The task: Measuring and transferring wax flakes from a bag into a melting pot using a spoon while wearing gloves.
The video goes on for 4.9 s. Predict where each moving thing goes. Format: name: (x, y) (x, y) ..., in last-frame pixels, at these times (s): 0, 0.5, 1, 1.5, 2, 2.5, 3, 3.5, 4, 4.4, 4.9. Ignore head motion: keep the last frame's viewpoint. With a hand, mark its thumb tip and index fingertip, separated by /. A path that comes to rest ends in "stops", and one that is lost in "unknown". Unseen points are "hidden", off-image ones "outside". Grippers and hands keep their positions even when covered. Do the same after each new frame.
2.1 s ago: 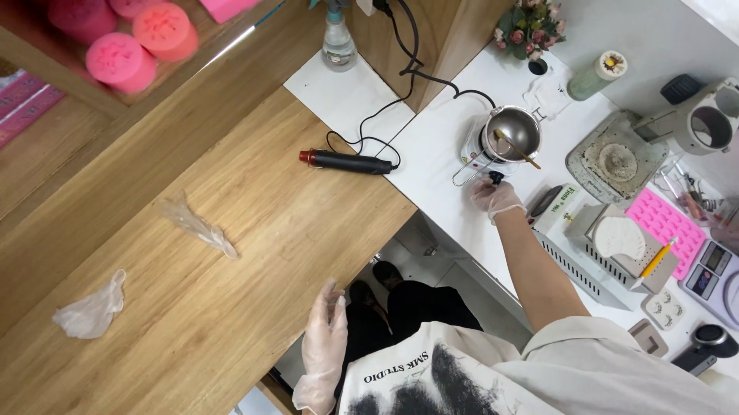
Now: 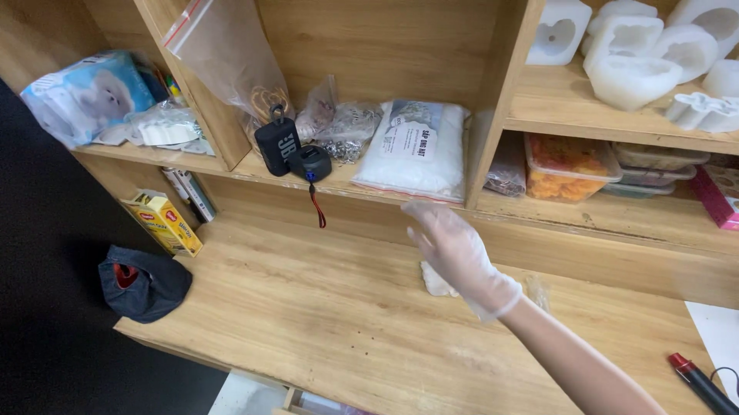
zip bag of white wax flakes: (416, 150) (392, 134) (402, 118) (399, 109) (407, 100) (447, 148) (510, 223) outside outside outside outside
right hand: (412, 236)/(409, 210) (381, 186)/(388, 176) (402, 168)/(409, 164) (429, 136)/(421, 122) (419, 57)/(428, 62) unknown

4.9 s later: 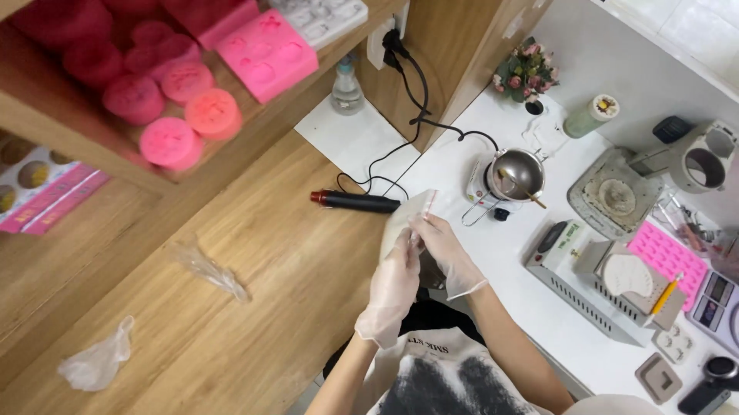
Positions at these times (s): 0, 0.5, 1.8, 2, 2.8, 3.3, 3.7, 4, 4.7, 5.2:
zip bag of white wax flakes: (404, 225) (409, 233) (365, 257) (371, 246) (391, 234) (384, 234) (381, 234) (380, 233) (381, 235) (367, 230)
black heat gun with red tip: (356, 202) (356, 202) (415, 203) (414, 208) (434, 206) stops
left hand: (417, 250)/(411, 233) (406, 247)/(387, 221) (355, 257)/(327, 238) (362, 252)/(335, 232) (389, 230)/(355, 213) (385, 229)/(361, 213) (385, 227)/(356, 219) (386, 227)/(355, 220) (384, 230)/(358, 222) (391, 243)/(393, 248)
right hand: (417, 224)/(412, 230) (413, 194)/(414, 219) (406, 199)/(398, 192) (409, 206)/(396, 187) (434, 230)/(442, 204) (390, 240)/(386, 226) (393, 248)/(388, 230) (392, 251)/(388, 232) (397, 247)/(392, 234) (392, 248)/(397, 245)

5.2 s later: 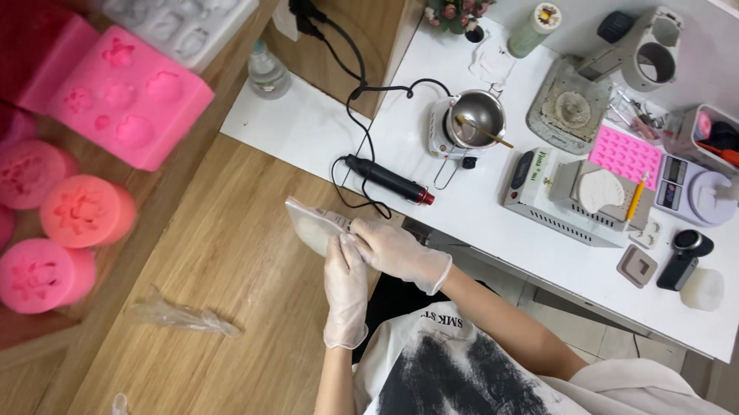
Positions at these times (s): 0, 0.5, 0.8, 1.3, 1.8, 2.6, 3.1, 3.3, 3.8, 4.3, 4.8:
zip bag of white wax flakes: (320, 228) (320, 232) (344, 235) (347, 243) (417, 275) (500, 224) (506, 213) (505, 207) (494, 209) (499, 200) (503, 190)
long gold spoon: (485, 131) (485, 131) (485, 131) (485, 131) (485, 131) (485, 131) (485, 131) (485, 131) (485, 131) (485, 131) (499, 122)
left hand: (349, 237)/(354, 239) (340, 248)/(338, 239) (331, 255)/(338, 256) (348, 246)/(345, 250) (387, 310)/(383, 331) (519, 249)/(530, 271) (500, 226)/(482, 237) (497, 222)/(482, 202) (471, 224)/(460, 176) (485, 221)/(464, 172) (488, 210)/(473, 169)
right hand: (352, 242)/(357, 237) (343, 243)/(339, 240) (354, 229)/(339, 233) (351, 253)/(350, 243) (474, 255)/(476, 249) (502, 192)/(504, 186) (532, 187)/(537, 180) (530, 180)/(536, 177) (534, 202)/(531, 184) (540, 155)/(542, 154) (509, 131)/(505, 147)

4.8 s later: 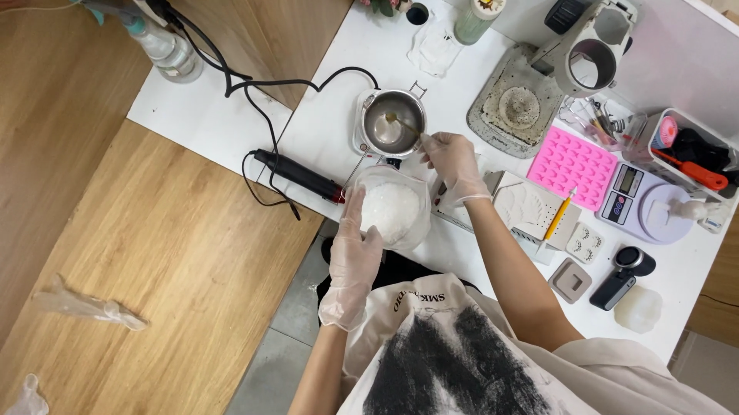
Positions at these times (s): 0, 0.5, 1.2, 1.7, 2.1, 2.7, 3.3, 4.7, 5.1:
zip bag of white wax flakes: (393, 209) (396, 207) (400, 223) (405, 219) (401, 209) stops
long gold spoon: (411, 128) (458, 129) (410, 201) (420, 204) (441, 189) (422, 129) (447, 175) (424, 193) (423, 193)
left hand: (372, 230)/(359, 185) (376, 224)/(364, 185) (392, 250)/(387, 199) (388, 240)/(384, 190) (380, 221)/(370, 175) (379, 224)/(372, 178) (340, 159)/(322, 151) (359, 150)/(366, 156) (363, 146)/(351, 139)
right hand: (420, 140)/(419, 155) (495, 158)/(494, 145) (421, 198)/(421, 193) (454, 188)/(442, 195) (487, 166)/(474, 176) (444, 126)/(440, 122) (500, 155)/(484, 161) (450, 190)/(443, 187) (447, 190)/(442, 186)

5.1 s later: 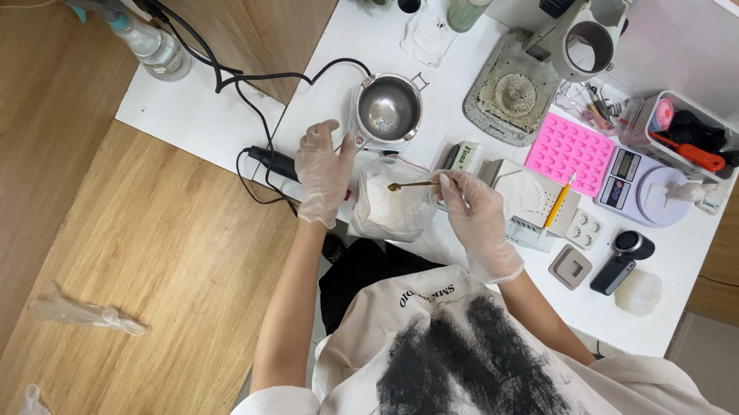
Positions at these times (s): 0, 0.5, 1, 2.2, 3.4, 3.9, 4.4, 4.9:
long gold spoon: (418, 184) (399, 198) (416, 195) (445, 145) (427, 174) (436, 101) (441, 134) (396, 190)
left hand: (355, 138)/(343, 131) (378, 217)/(380, 177) (378, 219)/(379, 181) (371, 213)/(367, 176) (370, 206)/(366, 170) (369, 201)/(365, 166) (369, 202)/(365, 168) (382, 214)/(380, 177)
right hand: (442, 180)/(437, 177) (409, 189)/(410, 192) (448, 173)/(437, 182) (485, 132)/(473, 132) (468, 147)/(454, 157) (475, 89)/(461, 96) (478, 120)/(464, 123) (403, 179)/(398, 185)

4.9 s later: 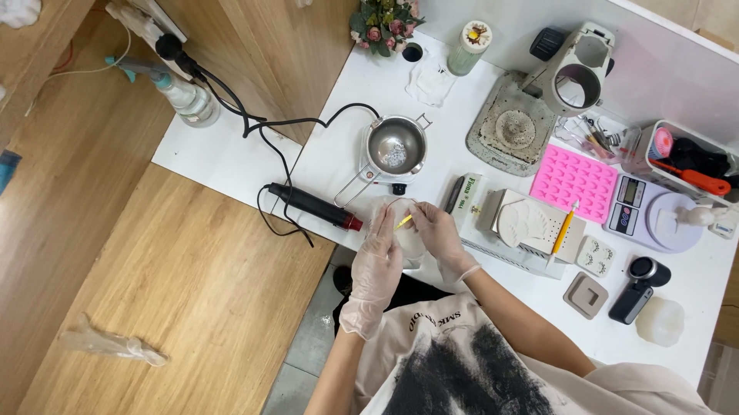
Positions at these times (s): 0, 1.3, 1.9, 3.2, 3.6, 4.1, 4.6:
long gold spoon: (405, 220) (415, 157) (406, 220) (444, 151) (441, 158) (407, 217) (414, 221)
left hand: (392, 242)/(390, 207) (385, 228)/(382, 195) (394, 241)/(390, 204) (384, 224)/(380, 190) (383, 223)/(379, 190) (398, 241)/(394, 203) (397, 236)/(394, 201)
right hand: (412, 210)/(407, 216) (431, 153)/(429, 149) (418, 217)/(417, 215) (477, 138)/(465, 146) (466, 152)/(461, 154) (414, 220)/(415, 215) (434, 203)/(425, 212)

